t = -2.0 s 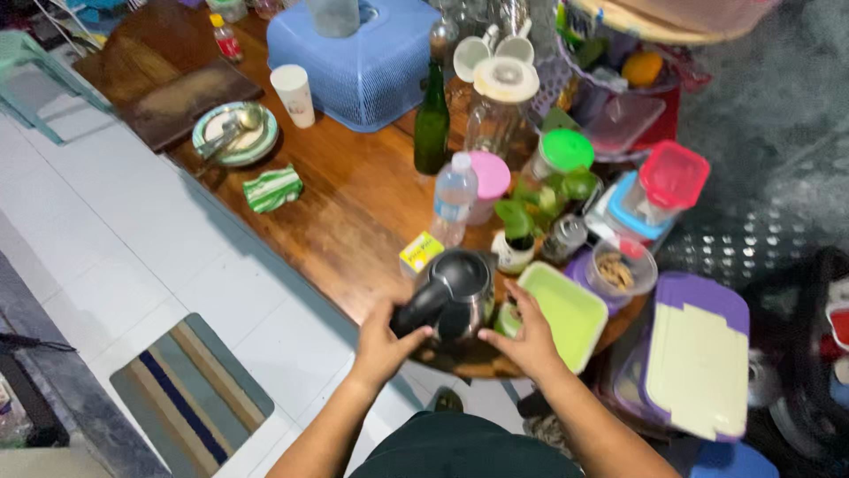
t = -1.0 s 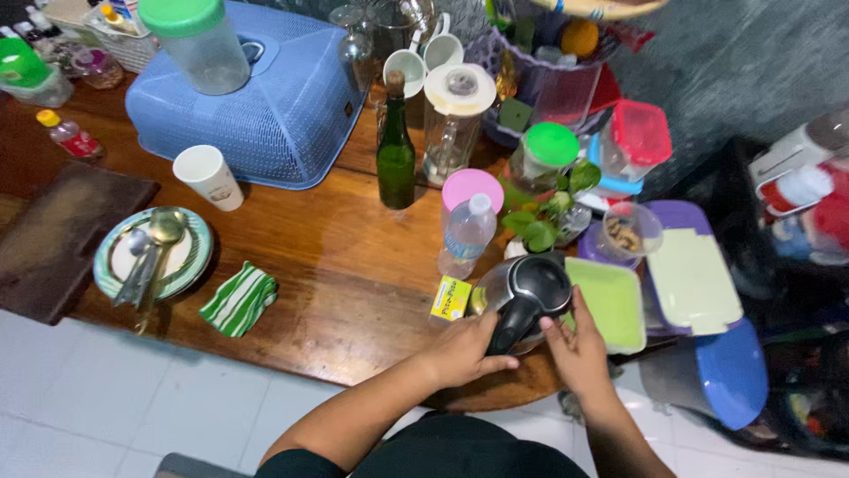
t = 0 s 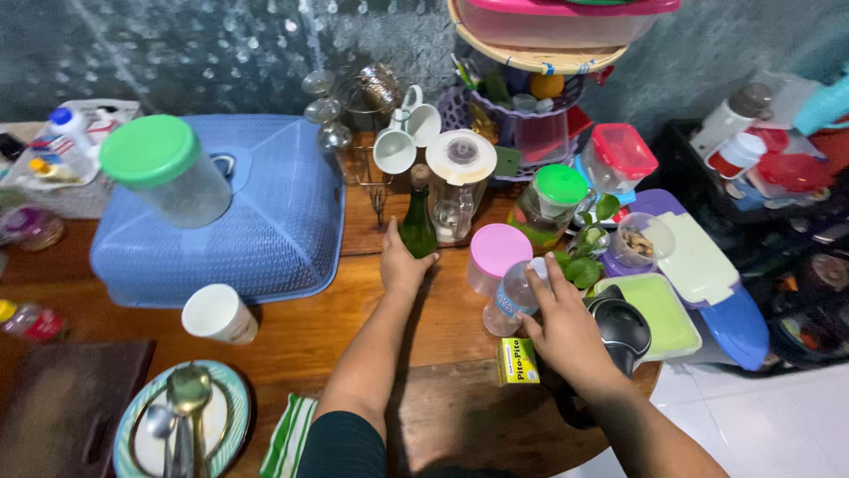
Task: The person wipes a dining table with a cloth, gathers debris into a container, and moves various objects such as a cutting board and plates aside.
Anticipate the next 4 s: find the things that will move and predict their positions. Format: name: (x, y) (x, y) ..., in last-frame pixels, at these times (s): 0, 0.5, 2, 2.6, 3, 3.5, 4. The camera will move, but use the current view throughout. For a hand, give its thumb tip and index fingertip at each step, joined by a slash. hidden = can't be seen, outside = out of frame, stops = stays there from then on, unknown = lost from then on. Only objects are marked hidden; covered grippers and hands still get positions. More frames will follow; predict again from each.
green glass bottle with cork: (418, 223) (413, 202) (405, 195) stops
clear water bottle with blue label: (515, 296) (519, 300) (572, 268) (539, 219) (528, 203) (531, 192) (519, 185)
plastic container with pink lid: (497, 259) (497, 259) (498, 261) (488, 252) (491, 248) (498, 246) (483, 241)
left hand: (437, 256)/(391, 218) (430, 235)/(395, 203) (502, 290)/(481, 260) (500, 280)/(474, 246) (501, 274)/(472, 242) (499, 285)/(475, 241) (420, 312)/(399, 286)
right hand: (520, 319)/(529, 267) (524, 318)/(527, 273) (613, 241)/(618, 213) (565, 190)/(567, 164) (551, 173)/(553, 147) (534, 189)/(567, 131) (437, 282)/(429, 271)

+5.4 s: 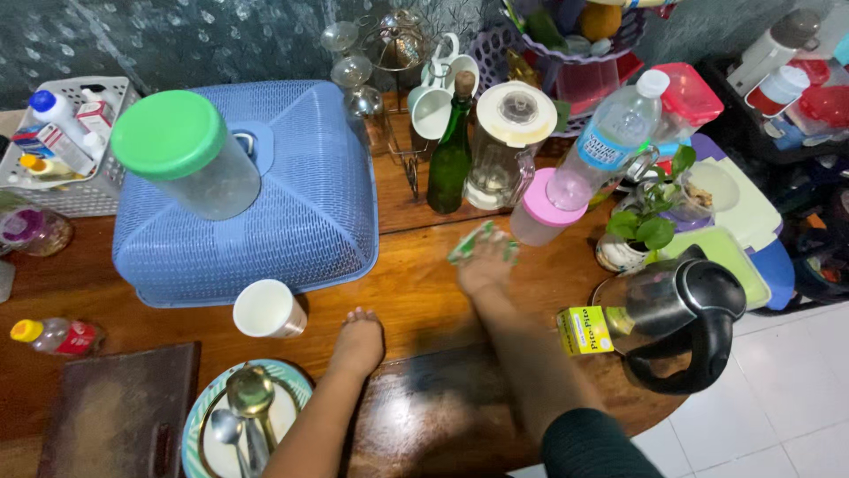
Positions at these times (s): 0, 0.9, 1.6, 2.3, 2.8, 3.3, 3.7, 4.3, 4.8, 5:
green and white striped cloth: (480, 246) (421, 275) (556, 263) (480, 280) (418, 382) (445, 368) (494, 370) (382, 467) (460, 422) (371, 457)
left hand: (369, 327)/(366, 311) (369, 327)/(364, 311) (363, 333)/(361, 326) (358, 334)/(356, 322) (363, 333)/(358, 316) (362, 346)/(360, 320) (362, 404)/(367, 357) (357, 388)/(365, 360) (363, 379)/(367, 368) (365, 382)/(370, 375)
right hand: (470, 261)/(489, 238) (405, 286)/(407, 261) (529, 255)/(570, 249) (474, 291)/(496, 267) (399, 382)/(408, 341) (415, 380)/(439, 342) (477, 382)/(479, 348) (374, 476)/(370, 439) (438, 426)/(452, 402) (347, 467)/(371, 418)

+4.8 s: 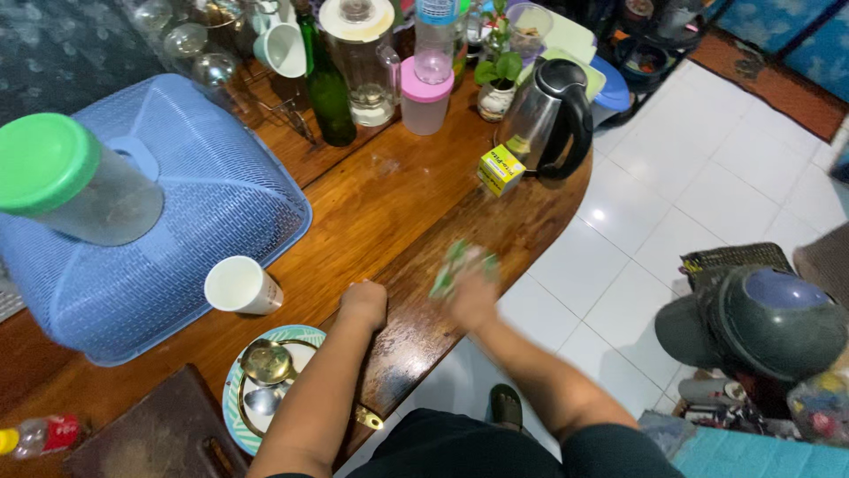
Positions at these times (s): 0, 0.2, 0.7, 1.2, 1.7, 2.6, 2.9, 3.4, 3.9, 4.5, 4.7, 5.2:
green and white striped cloth: (462, 270) (415, 331) (497, 243) (501, 211) (459, 167) (424, 252) stops
yellow Pito-Pito tea box: (500, 169) (500, 169) (500, 169) (478, 158) (415, 193) (305, 326) (221, 377) outside outside outside outside outside
left hand: (373, 306)/(371, 299) (376, 305)/(376, 301) (454, 251)/(427, 212) (483, 181)/(462, 139) (432, 210)/(397, 185) (335, 355)/(281, 308) (254, 405)/(169, 384) outside outside outside outside outside
right hand: (450, 290)/(449, 270) (404, 360)/(398, 318) (471, 269)/(484, 226) (487, 239)/(487, 196) (447, 193)/(450, 156) (346, 276)/(336, 265) (256, 360)/(242, 332) outside outside outside outside outside

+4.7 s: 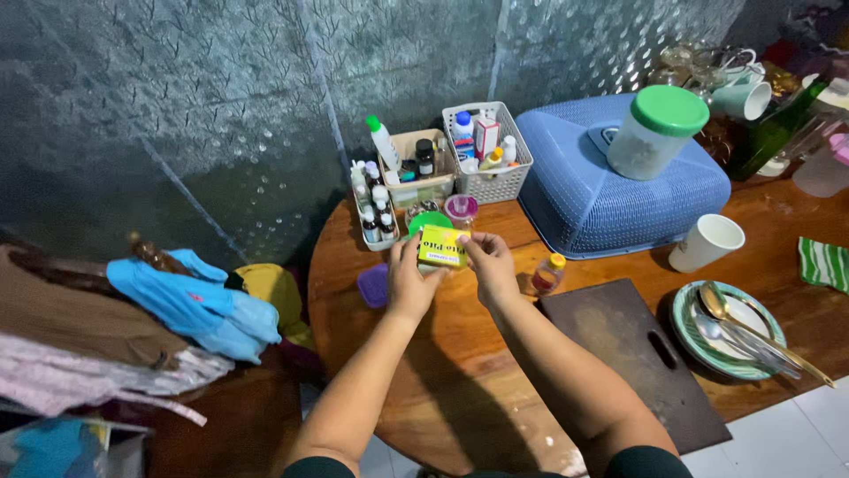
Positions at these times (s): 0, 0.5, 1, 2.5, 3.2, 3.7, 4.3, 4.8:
yellow Pito-Pito tea box: (443, 247) (416, 185) (409, 174) (392, 142) stops
small bottle with yellow cap and red label: (547, 274) (547, 274) (547, 274) (547, 274) (552, 242) (800, 364) outside outside
left hand: (448, 273)/(420, 234) (408, 203)/(396, 190) (395, 180)/(393, 175) (512, 304)/(496, 267) (565, 241)/(558, 237) (819, 375)/(842, 356) outside outside
right hand: (465, 238)/(470, 236) (438, 180)/(433, 176) (433, 171)/(428, 173) (619, 326)/(635, 301) (664, 343)/(676, 314) (781, 381)/(811, 350) outside outside

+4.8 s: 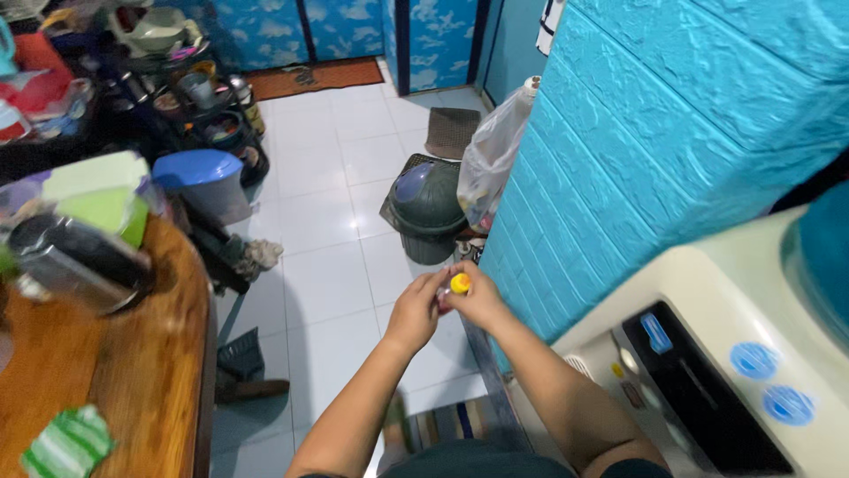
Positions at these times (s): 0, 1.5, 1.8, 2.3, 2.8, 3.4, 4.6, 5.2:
left hand: (435, 301)/(445, 270) (345, 163)/(358, 166) (260, 207)/(274, 201) outside/(27, 453) outside outside outside outside
right hand: (444, 297)/(451, 274) (398, 158)/(420, 131) (303, 191)/(312, 151) (75, 451)/(55, 397) outside outside outside outside

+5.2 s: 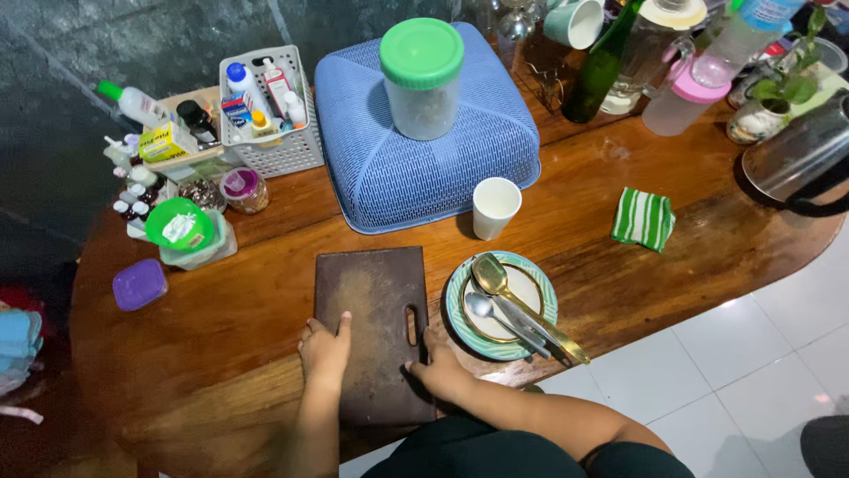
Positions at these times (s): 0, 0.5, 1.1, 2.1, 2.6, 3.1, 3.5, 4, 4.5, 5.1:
dark brown cutting board: (373, 335) (376, 338) (375, 320) (664, 367) (762, 418) (733, 404) (728, 397) (778, 353) (803, 319) (495, 341)
left hand: (348, 315)/(306, 320) (333, 309)/(316, 323) (320, 286)/(314, 298) (606, 309)/(595, 300) (704, 371)/(688, 355) (695, 371)/(672, 352) (692, 358)/(675, 344) (747, 322)/(733, 319) (772, 308)/(740, 290) (433, 331)/(435, 321)
right hand: (407, 365)/(423, 330) (408, 339)/(419, 327) (422, 321)/(422, 300) (721, 385)/(710, 353) (826, 431)/(805, 403) (796, 402)/(777, 389) (793, 405)/(774, 395) (835, 347)/(817, 346) outside/(831, 298) (537, 322)/(539, 301)

